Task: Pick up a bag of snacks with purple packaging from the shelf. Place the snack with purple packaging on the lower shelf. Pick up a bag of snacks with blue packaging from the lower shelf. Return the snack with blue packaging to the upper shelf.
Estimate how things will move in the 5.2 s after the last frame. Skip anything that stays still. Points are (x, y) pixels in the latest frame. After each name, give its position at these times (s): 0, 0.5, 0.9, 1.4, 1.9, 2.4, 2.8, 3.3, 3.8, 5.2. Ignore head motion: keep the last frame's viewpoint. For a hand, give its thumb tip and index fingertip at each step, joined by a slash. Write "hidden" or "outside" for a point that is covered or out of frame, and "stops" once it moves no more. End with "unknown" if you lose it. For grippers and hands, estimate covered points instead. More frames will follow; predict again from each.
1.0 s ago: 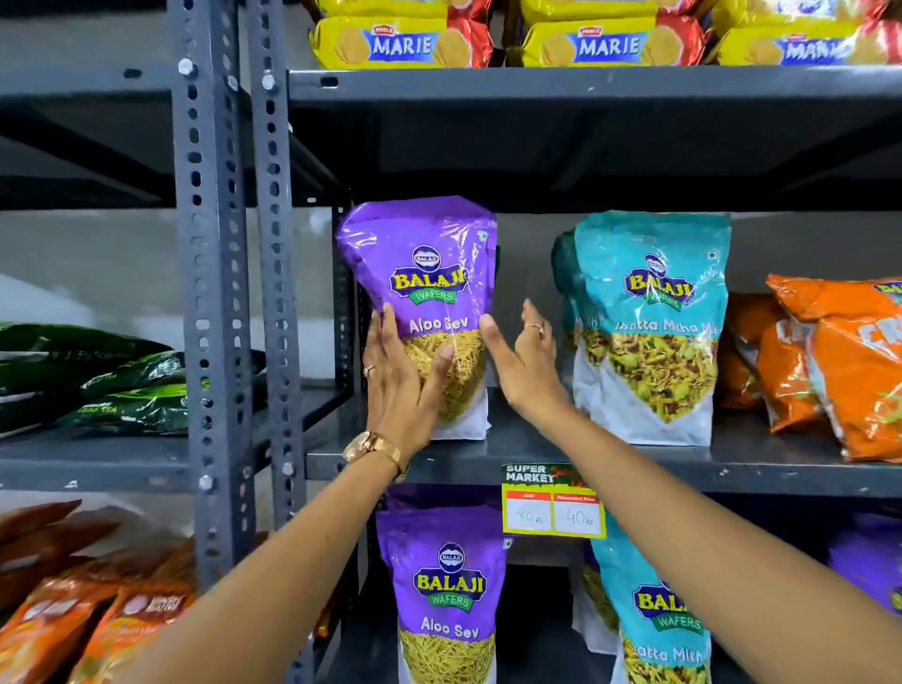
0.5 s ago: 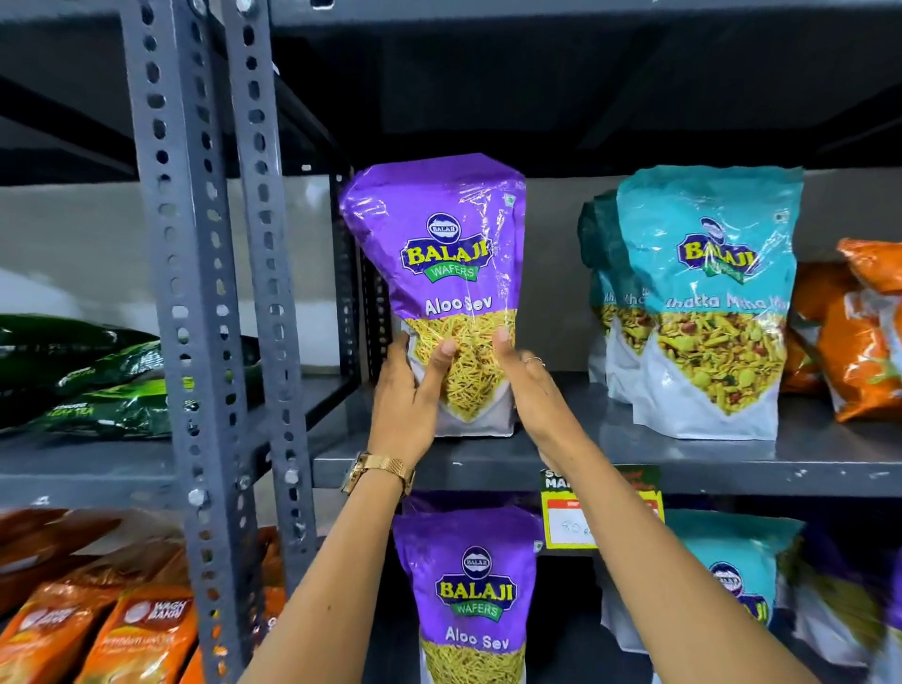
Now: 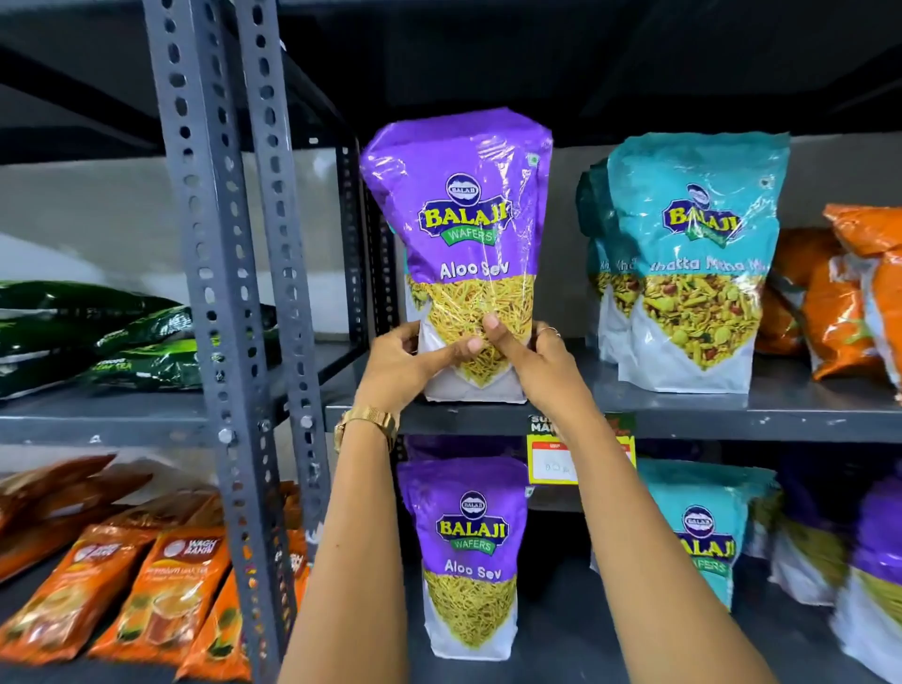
purple Balaji Aloo Sev bag: (468, 258) (736, 287) outside outside (810, 559) stops
teal-blue Balaji Khatta Mitha Mix bag: (700, 543) (700, 543) (700, 543) (700, 543) (700, 543) (700, 543) (707, 576) (843, 659) (741, 315) (453, 261)
left hand: (475, 348)/(461, 332) (740, 463)/(669, 390) outside outside/(869, 657) (808, 635)/(762, 583) (741, 622)/(709, 594) (722, 676)/(669, 602) outside (718, 483)/(626, 386) (442, 331)/(421, 314)
right hand: (485, 315)/(492, 327) (767, 429)/(735, 401) outside outside (807, 628)/(843, 612) (774, 623)/(769, 612) (731, 635)/(719, 598) outside (781, 468)/(783, 383) (458, 334)/(489, 310)

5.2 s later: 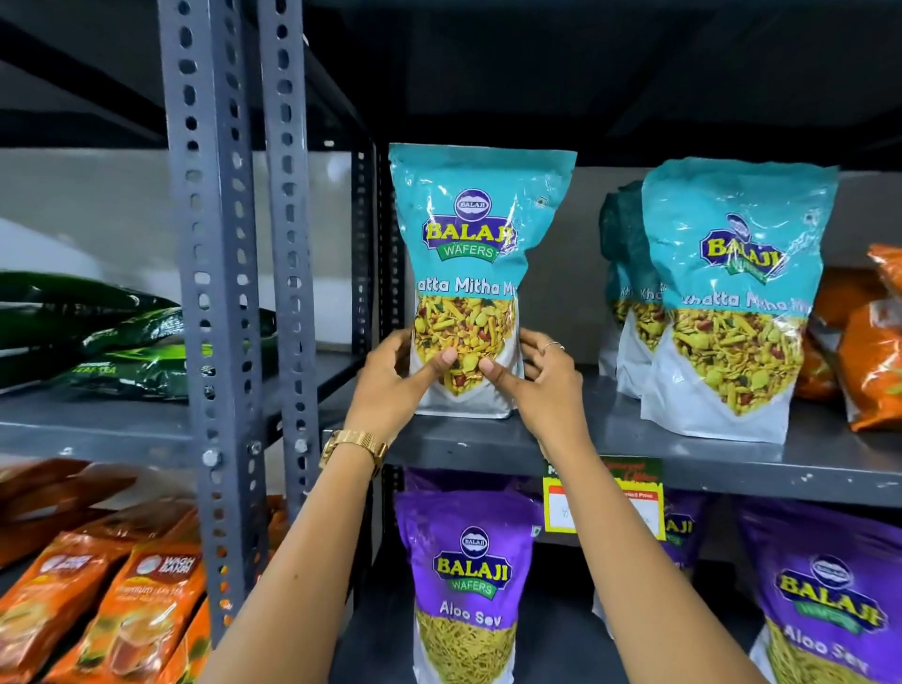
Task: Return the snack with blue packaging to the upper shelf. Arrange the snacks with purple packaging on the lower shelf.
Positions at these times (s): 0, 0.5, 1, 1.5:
purple Balaji Aloo Sev bag: (827, 606) (827, 606) (827, 606) (819, 626)
left hand: (455, 354)/(432, 333) (560, 433)/(502, 379) (805, 681)/(766, 631) (814, 680)/(797, 659)
right hand: (472, 359)/(505, 334) (631, 505)/(636, 460) outside outside

